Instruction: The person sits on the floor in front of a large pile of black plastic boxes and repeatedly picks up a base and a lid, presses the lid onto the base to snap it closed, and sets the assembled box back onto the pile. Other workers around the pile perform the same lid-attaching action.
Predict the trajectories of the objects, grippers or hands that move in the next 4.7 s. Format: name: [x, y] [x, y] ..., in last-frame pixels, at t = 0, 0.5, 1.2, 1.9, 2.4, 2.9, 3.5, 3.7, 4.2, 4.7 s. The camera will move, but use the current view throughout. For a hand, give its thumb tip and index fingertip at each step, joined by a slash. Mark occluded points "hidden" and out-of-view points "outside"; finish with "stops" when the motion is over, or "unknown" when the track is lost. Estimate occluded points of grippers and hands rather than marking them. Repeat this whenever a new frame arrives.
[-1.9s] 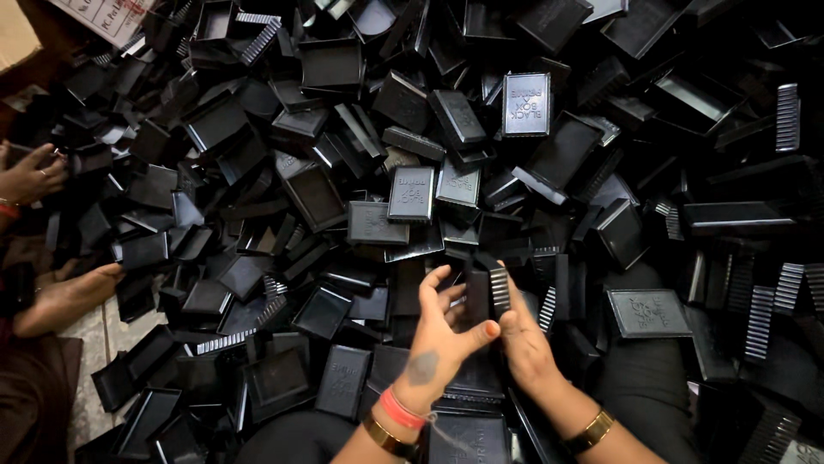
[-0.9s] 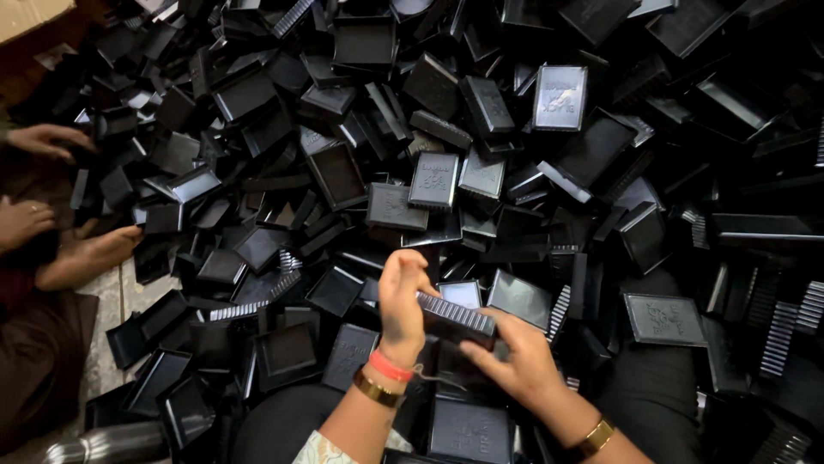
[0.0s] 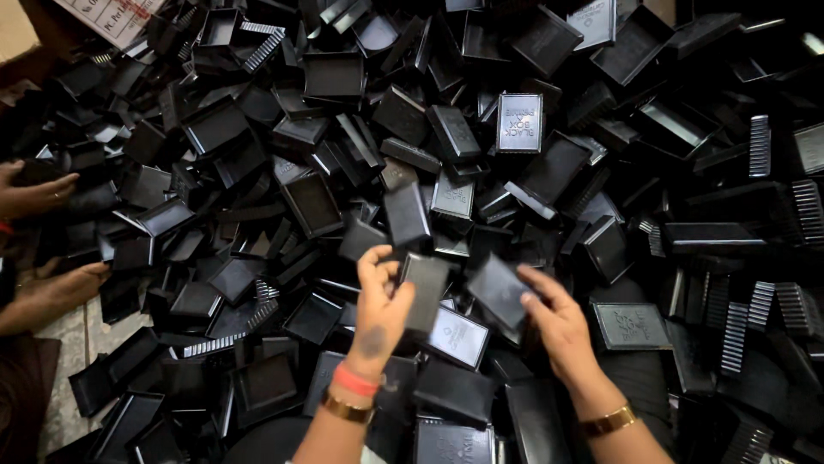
black plastic box base: [422, 294] [439, 312] [445, 299] [477, 322] [537, 343] hidden hidden hidden hidden hidden
black ribbed plastic box lid: [500, 294] [487, 305] [474, 317] [486, 312] [541, 338] hidden hidden hidden hidden hidden
black ribbed plastic box lid: hidden hidden hidden hidden [436, 326] [436, 326] [411, 317] [440, 324] [391, 296] [480, 313]
left hand: [410, 288]/[397, 260] [455, 320]/[429, 291] [450, 332]/[421, 254] [479, 328]/[447, 275] [533, 382]/[510, 305] [497, 409]/[516, 341] [404, 293]/[400, 259] [452, 325]/[433, 290] [402, 289]/[379, 245] [462, 300]/[438, 272]
right hand: [519, 297]/[519, 269] [496, 336]/[506, 313] [490, 339]/[478, 301] [522, 339]/[503, 290] [604, 308]/[554, 309] [593, 266]/[564, 296] [491, 329]/[492, 284] [487, 327]/[491, 276] [506, 365]/[479, 354] [474, 346]/[508, 268]

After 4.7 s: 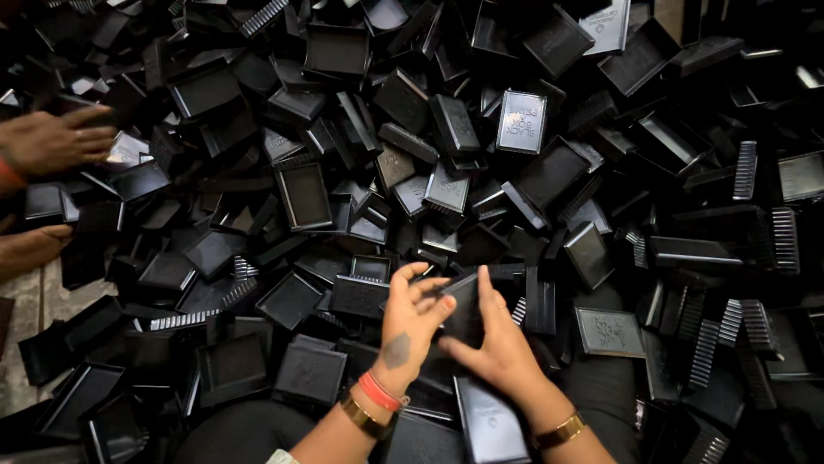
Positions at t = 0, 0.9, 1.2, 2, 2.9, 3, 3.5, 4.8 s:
black ribbed plastic box lid: [462, 309] [461, 308] [484, 295] [458, 319] hidden hidden hidden hidden
black plastic box base: hidden hidden [457, 301] [450, 324] hidden hidden hidden hidden
black ribbed plastic box lid: hidden hidden hidden hidden [438, 275] [471, 291] [551, 285] [504, 285]
left hand: [445, 295]/[423, 265] [425, 294]/[419, 265] [471, 317]/[442, 274] [451, 293]/[417, 253] [432, 298]/[417, 262] [455, 310]/[443, 269] [391, 269]/[384, 250] [404, 280]/[396, 244]
right hand: [453, 341]/[493, 266] [476, 320]/[467, 273] [478, 314]/[482, 271] [460, 341]/[461, 304] [453, 340]/[483, 272] [455, 343]/[495, 270] [557, 299]/[539, 269] [525, 291]/[492, 274]

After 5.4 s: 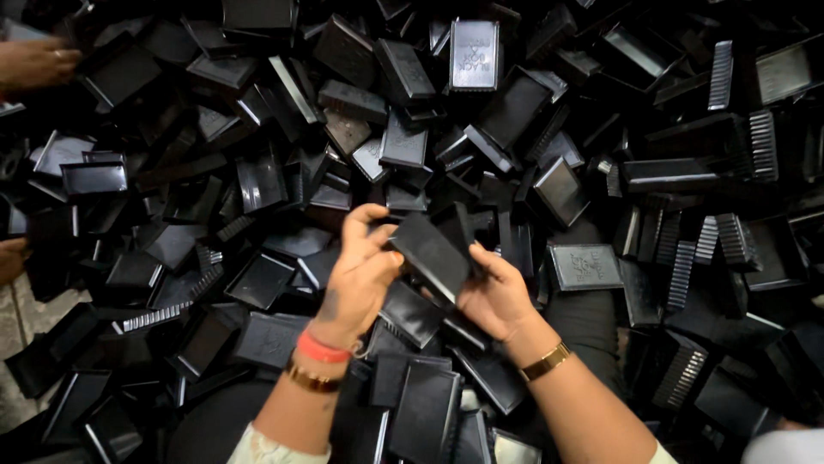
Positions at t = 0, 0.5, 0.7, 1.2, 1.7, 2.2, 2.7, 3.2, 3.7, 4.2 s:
black ribbed plastic box lid: [457, 238] [461, 241] [453, 255] [447, 251] [462, 259] [447, 249] [437, 249] [425, 266] [427, 309] [428, 362]
black plastic box base: [429, 255] [439, 247] [441, 260] [436, 256] [445, 264] [433, 253] [427, 254] [421, 272] hidden hidden
left hand: [393, 255]/[382, 213] [421, 257]/[430, 222] [425, 257]/[426, 235] [426, 252]/[406, 223] [431, 261]/[402, 212] [434, 265]/[399, 210] [430, 258]/[399, 215] [404, 241]/[370, 221] [456, 352]/[478, 312] [355, 269]/[340, 238]
right hand: [478, 246]/[446, 236] [455, 270]/[469, 217] [450, 279]/[457, 223] [465, 266]/[458, 228] [481, 257]/[472, 219] [456, 278]/[463, 225] [450, 284]/[453, 232] [439, 291]/[435, 262] [532, 242]/[501, 244] [538, 240]/[544, 226]

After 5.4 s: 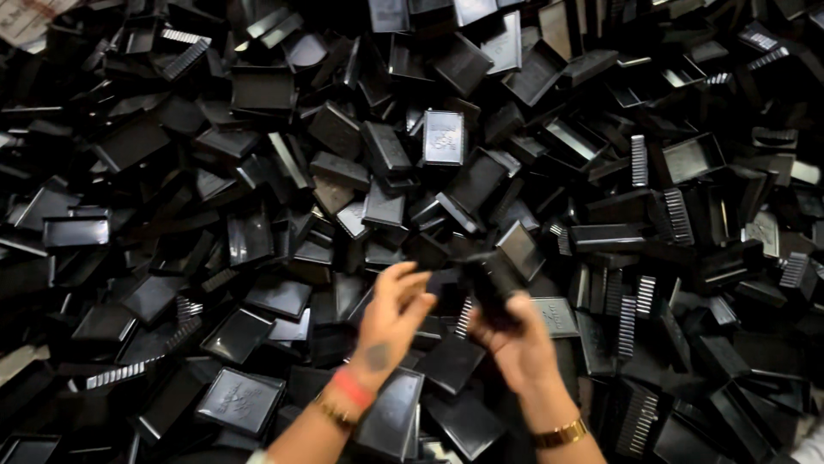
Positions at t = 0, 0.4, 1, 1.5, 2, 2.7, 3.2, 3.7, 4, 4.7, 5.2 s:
black ribbed plastic box lid: [493, 286] [539, 283] [407, 335] [404, 329] [435, 443] hidden hidden hidden hidden hidden hidden
black plastic box base: hidden [482, 321] [390, 333] [391, 331] [430, 452] hidden hidden hidden hidden hidden hidden
left hand: [436, 310]/[430, 275] [461, 301]/[475, 287] [394, 343]/[370, 292] [389, 329]/[372, 298] [373, 413]/[359, 374] [263, 438]/[242, 395] [237, 367]/[201, 321] [291, 283]/[296, 238] [310, 382]/[317, 336] [325, 348]/[309, 333] [200, 336]/[145, 287]
right hand: [512, 308]/[496, 299] [536, 298]/[544, 283] [420, 356]/[416, 318] [407, 385]/[416, 320] [467, 438]/[459, 420] [549, 405]/[531, 388] unknown

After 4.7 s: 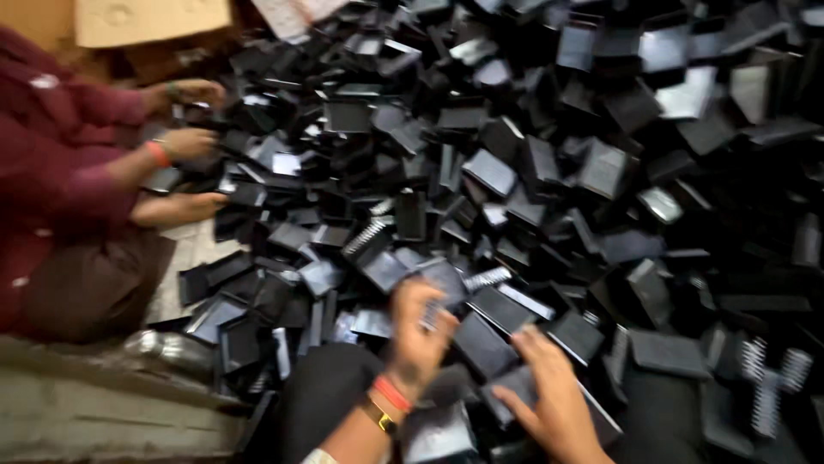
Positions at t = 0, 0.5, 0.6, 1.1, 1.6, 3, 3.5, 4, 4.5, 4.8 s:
black ribbed plastic box lid: [574, 338] [560, 338] [567, 336] [560, 340] [541, 336] [512, 353] [574, 439] [504, 384] [540, 346] [540, 350]
black plastic box base: hidden hidden hidden hidden [342, 256] [501, 362] hidden hidden hidden hidden
left hand: [445, 317]/[435, 300] [340, 279]/[319, 227] [341, 284]/[324, 226] [347, 291]/[329, 230] [354, 267]/[336, 234] [494, 337]/[475, 305] [450, 301]/[441, 267] [467, 375]/[483, 323] [377, 295]/[385, 270] [513, 347]/[501, 298]
right hand: [502, 393]/[517, 345] [578, 355]/[583, 324] [548, 362]/[555, 329] [544, 357]/[570, 349] [537, 357]/[556, 334] [508, 387]/[524, 350] [575, 374]/[547, 361] [513, 415]/[522, 349] [560, 363]/[537, 343] [540, 371]/[548, 332]

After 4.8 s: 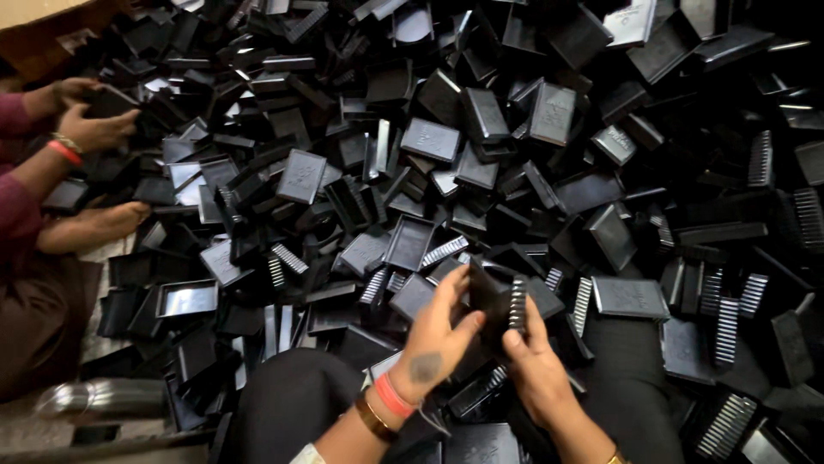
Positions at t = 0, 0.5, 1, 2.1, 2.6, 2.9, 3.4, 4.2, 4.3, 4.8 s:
black ribbed plastic box lid: [507, 313] [495, 318] [488, 345] hidden hidden hidden hidden hidden hidden hidden
black plastic box base: [485, 307] [483, 316] [482, 354] hidden hidden hidden hidden hidden hidden hidden
black ribbed plastic box lid: hidden hidden hidden [467, 348] [467, 348] [475, 340] [528, 284] [499, 306] [512, 302] [494, 324]
black plastic box base: hidden hidden hidden hidden hidden [439, 297] [472, 278] [477, 307] [477, 310] [482, 327]
left hand: [480, 315]/[462, 265] [490, 334]/[466, 273] [480, 320]/[467, 295] [332, 298]/[334, 273] [336, 283]/[325, 253] [440, 322]/[439, 293] [485, 302]/[465, 260] [486, 299]/[460, 262] [485, 299]/[462, 263] [477, 292]/[448, 263]
right hand: [510, 333]/[516, 291] [499, 348]/[510, 301] [520, 352]/[511, 339] [564, 312]/[576, 290] [485, 397]/[474, 346] [496, 380]/[477, 324] [525, 306]/[530, 274] [512, 314]/[506, 284] [522, 308]/[509, 283] [498, 340]/[500, 311]

